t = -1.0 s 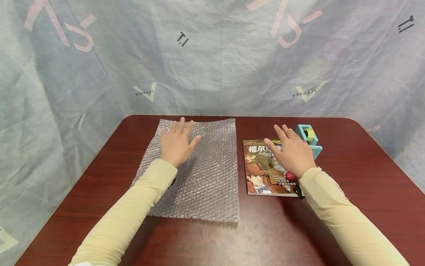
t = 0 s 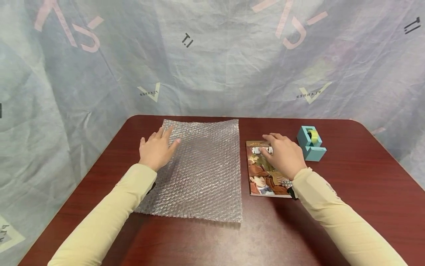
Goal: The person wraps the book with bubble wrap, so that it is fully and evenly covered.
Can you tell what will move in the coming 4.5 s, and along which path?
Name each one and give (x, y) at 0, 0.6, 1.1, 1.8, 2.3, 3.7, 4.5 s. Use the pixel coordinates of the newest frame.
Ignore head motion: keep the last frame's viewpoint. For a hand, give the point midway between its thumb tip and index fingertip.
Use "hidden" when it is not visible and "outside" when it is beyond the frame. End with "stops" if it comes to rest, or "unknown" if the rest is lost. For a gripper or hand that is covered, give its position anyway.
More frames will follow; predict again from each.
left hand: (175, 133) (165, 144) (163, 152) (164, 164) (164, 169) (165, 160) (165, 160)
right hand: (263, 143) (253, 148) (242, 154) (230, 168) (230, 172) (229, 180) (229, 184)

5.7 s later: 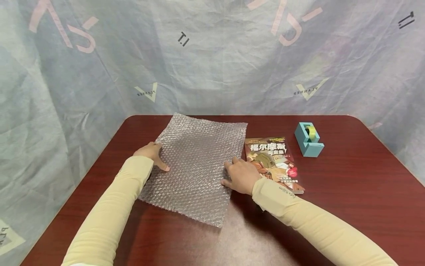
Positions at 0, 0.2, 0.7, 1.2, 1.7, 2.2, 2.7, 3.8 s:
left hand: (163, 156) (164, 157) (164, 155) (177, 148) (192, 146) (206, 145) (224, 145) (250, 162)
right hand: (225, 176) (226, 177) (225, 173) (235, 165) (252, 154) (269, 150) (286, 153) (291, 162)

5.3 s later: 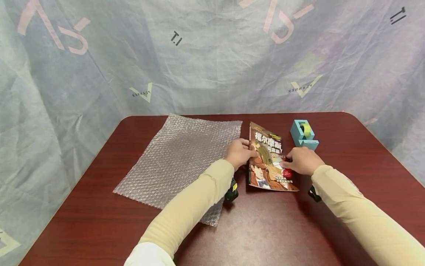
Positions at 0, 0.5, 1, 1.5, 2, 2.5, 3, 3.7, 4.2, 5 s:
book with illustrated brown cover: (270, 160) (270, 159) (267, 152) (265, 153) (266, 154) (258, 150) (242, 147) (215, 145) (201, 145) (189, 151)
left hand: (255, 150) (254, 151) (250, 147) (248, 148) (247, 151) (239, 147) (222, 143) (198, 141) (182, 143) (174, 149)
right hand: (287, 167) (285, 160) (285, 150) (282, 151) (283, 151) (274, 145) (258, 140) (232, 137) (220, 137) (206, 147)

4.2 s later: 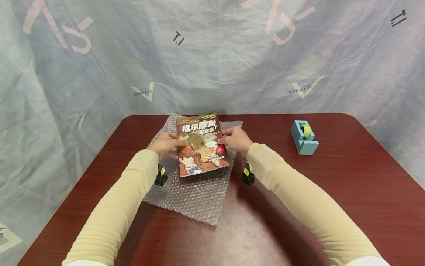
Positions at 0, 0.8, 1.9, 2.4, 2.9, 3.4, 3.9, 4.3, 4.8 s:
clear bubble wrap sheet: (188, 163) (188, 163) (188, 163) (188, 163) (188, 163) (189, 163) (199, 163) (208, 163) (221, 164)
book with illustrated brown cover: (201, 145) (189, 150) (190, 155) (189, 156) (189, 156) (189, 155) (198, 156) (208, 156) (220, 157)
left hand: (183, 142) (174, 148) (171, 156) (171, 156) (171, 157) (171, 161) (181, 161) (190, 161) (203, 159)
right hand: (220, 137) (207, 147) (206, 149) (205, 161) (204, 157) (203, 154) (212, 155) (223, 154) (235, 156)

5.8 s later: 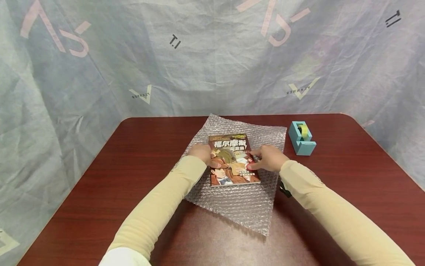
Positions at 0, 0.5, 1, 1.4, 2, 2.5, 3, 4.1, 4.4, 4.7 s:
left hand: (216, 158) (216, 158) (217, 158) (216, 159) (216, 159) (219, 166) (220, 183) (216, 193) (219, 185) (220, 176)
right hand: (249, 160) (252, 158) (253, 161) (253, 163) (253, 161) (251, 167) (256, 184) (259, 188) (259, 184) (258, 179)

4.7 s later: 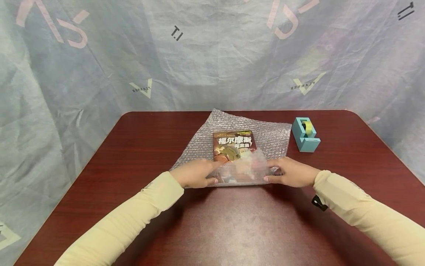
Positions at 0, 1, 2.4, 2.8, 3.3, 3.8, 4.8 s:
left hand: (223, 173) (226, 175) (245, 173) stops
right hand: (261, 176) (254, 172) (250, 174) (253, 171) (284, 156) (281, 160) (267, 162)

